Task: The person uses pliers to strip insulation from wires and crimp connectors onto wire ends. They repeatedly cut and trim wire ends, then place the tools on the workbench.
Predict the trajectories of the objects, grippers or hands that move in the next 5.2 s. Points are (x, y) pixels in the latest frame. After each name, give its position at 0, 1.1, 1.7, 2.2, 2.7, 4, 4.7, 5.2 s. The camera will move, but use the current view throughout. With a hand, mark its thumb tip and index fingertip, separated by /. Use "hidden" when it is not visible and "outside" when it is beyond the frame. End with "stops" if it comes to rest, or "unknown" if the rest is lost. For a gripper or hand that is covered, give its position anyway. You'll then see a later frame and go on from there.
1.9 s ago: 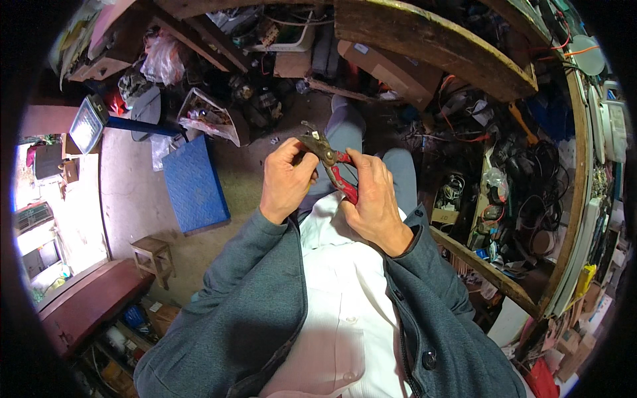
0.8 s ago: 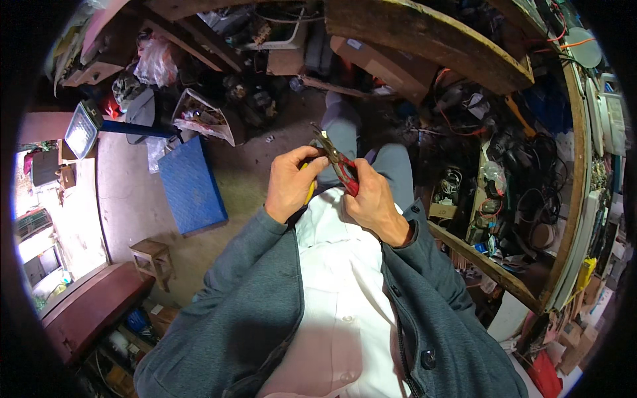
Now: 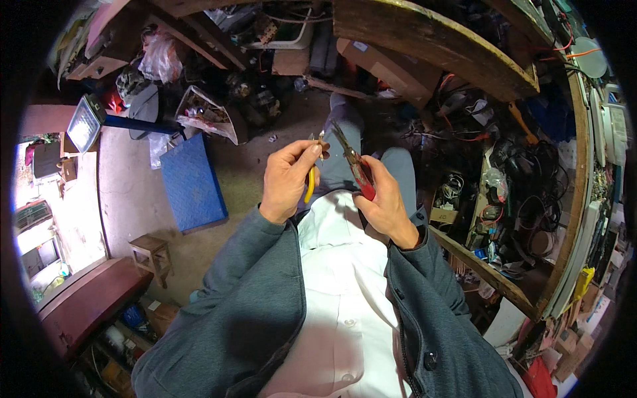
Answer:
red-handled snips: (354, 162) (343, 163) (340, 162) (342, 150) (344, 155) (339, 157) (338, 161) (353, 155)
yellow-handled pliers: (312, 171) (305, 151) (305, 148) (312, 158) (314, 157) (303, 160) (307, 157) (312, 174)
small metal connector piece: (322, 142) (326, 142) (325, 137) (331, 120) (331, 129) (326, 129) (323, 137) (317, 150)
left hand: (317, 148)/(326, 148) (324, 154)/(323, 158) (319, 149)/(320, 152) (319, 148)/(320, 143) (329, 154)/(328, 149) (319, 151)/(317, 157) (323, 156)/(322, 155) (310, 152)/(323, 160)
right hand: (359, 194)/(363, 160) (344, 214)/(335, 183) (342, 211)/(335, 171) (353, 195)/(373, 141) (351, 197)/(363, 151) (349, 197)/(363, 148) (347, 198)/(354, 160) (348, 199)/(345, 157)

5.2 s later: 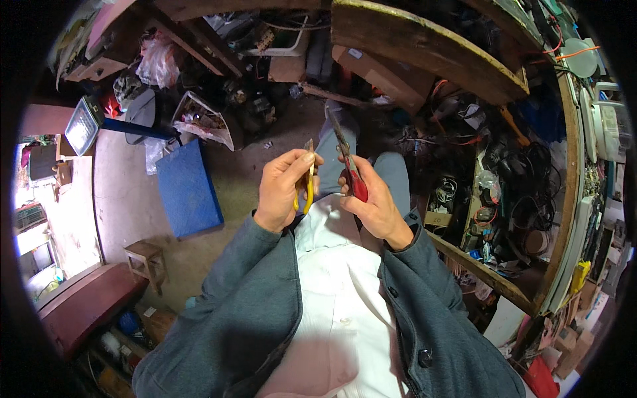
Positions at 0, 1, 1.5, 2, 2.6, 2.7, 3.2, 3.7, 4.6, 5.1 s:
red-handled snips: (347, 159) (508, 22) (505, 17) (510, 23) (508, 20) (509, 19) (511, 22) (519, 29) (353, 129) (345, 137)
yellow-handled pliers: (309, 177) (298, 167) outside outside outside outside outside (284, 51) (305, 120) (306, 133)
small metal connector piece: (313, 154) (296, 133) hidden hidden hidden hidden hidden hidden hidden hidden
white wire connector: hidden outside outside outside outside outside outside outside (323, 80) (323, 89)
left hand: (306, 156)/(318, 164) (305, 144)/(308, 147) outside outside outside outside outside (312, 16)/(323, 11) (322, 99)/(323, 87) (317, 117)/(317, 103)
right hand: (343, 202)/(340, 161) (501, 49)/(519, 35) (490, 33)/(518, 24) (494, 40)/(521, 31) (493, 38)/(519, 28) (494, 37)/(518, 27) (496, 38)/(522, 30) (505, 38)/(525, 32) (359, 175)/(360, 127) (352, 179)/(353, 134)

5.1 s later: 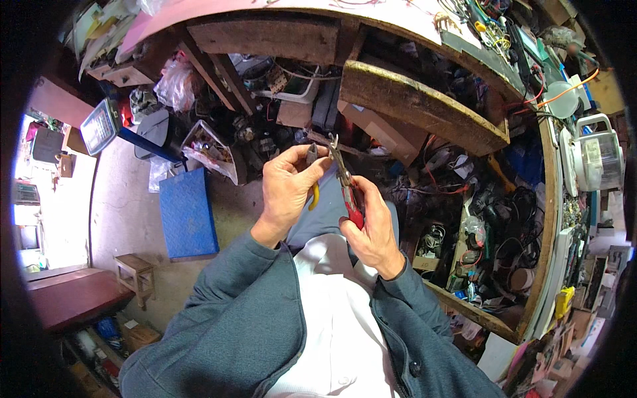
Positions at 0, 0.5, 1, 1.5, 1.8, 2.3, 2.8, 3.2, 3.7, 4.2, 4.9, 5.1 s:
red-handled snips: (346, 183) (345, 188) (343, 192) (342, 191) (337, 193) (342, 198) (342, 193) (340, 192) (339, 197) (348, 199) (333, 201) (332, 202)
yellow-handled pliers: (314, 176) (315, 182) (315, 189) (318, 193) (315, 194) (313, 195) (315, 196) (319, 197) (317, 201) stops
white wire connector: (333, 142) (335, 148) (336, 155) (341, 157) (336, 160) (332, 162) (335, 163) (338, 162) (336, 166) (331, 172) (324, 172) (324, 174)
left hand: (324, 164)/(325, 152) (326, 169)/(326, 156) (326, 175)/(326, 164) (327, 177)/(328, 170) (322, 178)/(323, 170) (323, 178)/(322, 172) (324, 178)/(324, 173) (326, 181)/(327, 176) (323, 185)/(324, 181) (322, 181)/(321, 179) (317, 186)/(317, 182) (316, 189)/(318, 184)
right hand: (349, 219)/(353, 180) (346, 221)/(353, 188) (346, 226)/(351, 196) (345, 225)/(360, 188) (345, 225)/(357, 193) (349, 229)/(350, 200) (346, 228)/(357, 191) (343, 228)/(364, 187) (351, 225)/(357, 197) (345, 227)/(353, 199) (342, 233)/(353, 198) (343, 235)/(352, 200)

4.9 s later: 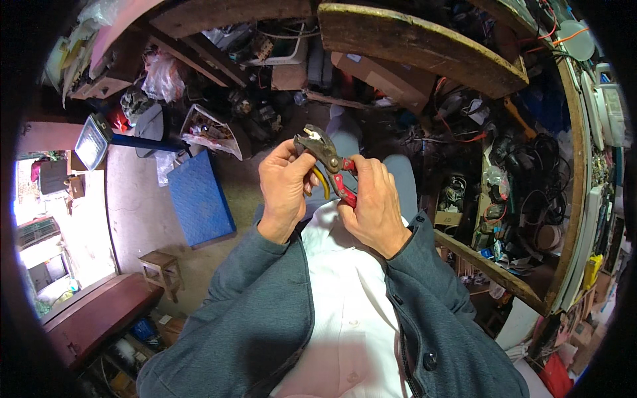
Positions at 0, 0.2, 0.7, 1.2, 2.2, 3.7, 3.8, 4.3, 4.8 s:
red-handled snips: (333, 164) (333, 165) (336, 166) (338, 167) (337, 168) (341, 168) (341, 167) (338, 171) (343, 174)
white wire connector: (314, 134) (314, 136) (316, 138) (320, 140) (317, 141) (321, 145) (320, 143) (318, 147) (318, 152)
right hand: (349, 199)/(355, 158) (351, 201)/(354, 161) (357, 201)/(358, 155) (361, 200)/(360, 161) (357, 200)/(358, 164) (360, 197)/(358, 162) (362, 196)/(360, 160) (359, 201)/(358, 167) (350, 212)/(341, 192)

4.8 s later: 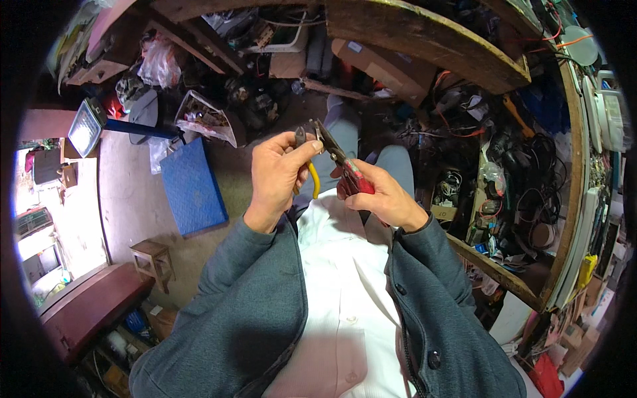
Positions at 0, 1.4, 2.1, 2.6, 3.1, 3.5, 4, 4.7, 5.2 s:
red-handled snips: (341, 161) (337, 157) (338, 165) (339, 169) (335, 166) (327, 161) (327, 162) (335, 167) (339, 163)
yellow-handled pliers: (309, 163) (311, 160) (303, 148) (297, 157) (294, 157) (291, 147) (294, 152) hidden hidden
white wire connector: (317, 137) (317, 128) (311, 127) (320, 133) (315, 135) (306, 131) (303, 132) (305, 136) (306, 143)
left hand: (317, 143)/(316, 142) (309, 144)/(313, 142) (305, 138)/(305, 129) (310, 147)/(311, 135) (312, 146)/(309, 134) (306, 140)/(308, 132) (308, 140)/(309, 136) (314, 147)/(305, 153) (311, 151)/(303, 158)
right hand: (348, 200)/(339, 179) (353, 188)/(359, 147) (338, 208)/(339, 170) (341, 218)/(327, 184) (341, 211)/(340, 184) (338, 203)/(346, 182) (337, 203)/(342, 175) (348, 201)/(348, 180) (355, 197)/(350, 188)

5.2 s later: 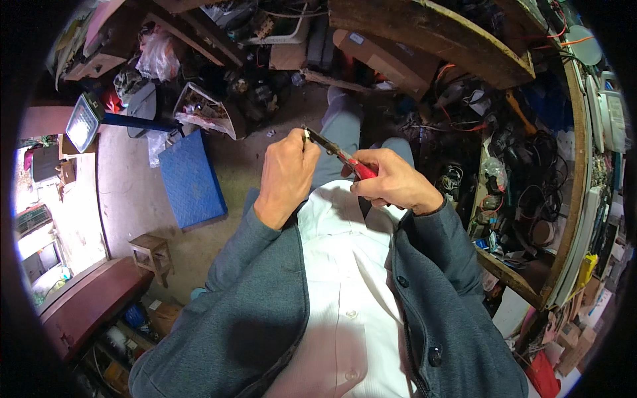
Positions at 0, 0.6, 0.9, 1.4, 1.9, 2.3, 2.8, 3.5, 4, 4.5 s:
red-handled snips: (340, 155) (335, 148) (334, 150) (335, 153) (337, 155) (334, 152) (336, 155) (335, 156) (336, 152) (384, 119)
yellow-handled pliers: hidden (298, 178) (300, 179) hidden hidden hidden hidden hidden hidden (334, 149)
white wire connector: (307, 134) (307, 119) (312, 121) (314, 125) (314, 125) (305, 125) (308, 126) (312, 127) (312, 122) (327, 130)
left hand: (312, 142)/(304, 149) (304, 127)/(315, 132) (309, 132)/(321, 138) (314, 135)/(325, 140) (317, 137)/(328, 140) (310, 138)/(322, 140) (314, 136)/(327, 138) (315, 137)/(325, 140) (315, 131)/(326, 124) (332, 141)/(344, 140)
right hand: (356, 190)/(351, 181) (352, 186)/(358, 144) (348, 188)/(356, 146) (353, 188)/(357, 149) (355, 191)/(359, 158) (357, 187)/(360, 147) (356, 188)/(361, 154) (360, 191)/(358, 156) (355, 188)/(359, 151) (364, 156)/(376, 122)

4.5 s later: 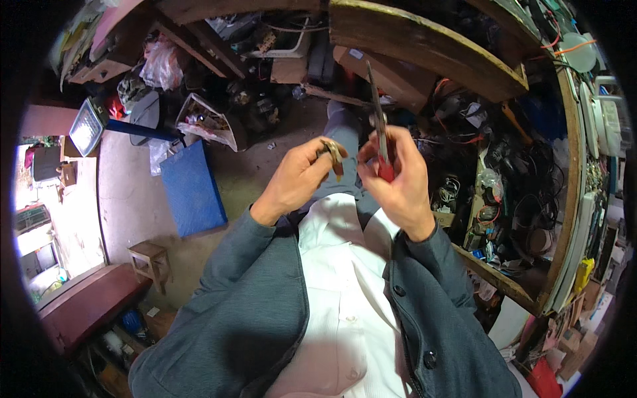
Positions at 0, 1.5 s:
red-handled snips: (381, 134) outside
yellow-handled pliers: (333, 163) (286, 178)
white wire connector: (327, 145) (285, 148)
left hand: (332, 155)/(343, 154) (282, 148)/(293, 150)
right hand: (363, 170)/(374, 138) outside

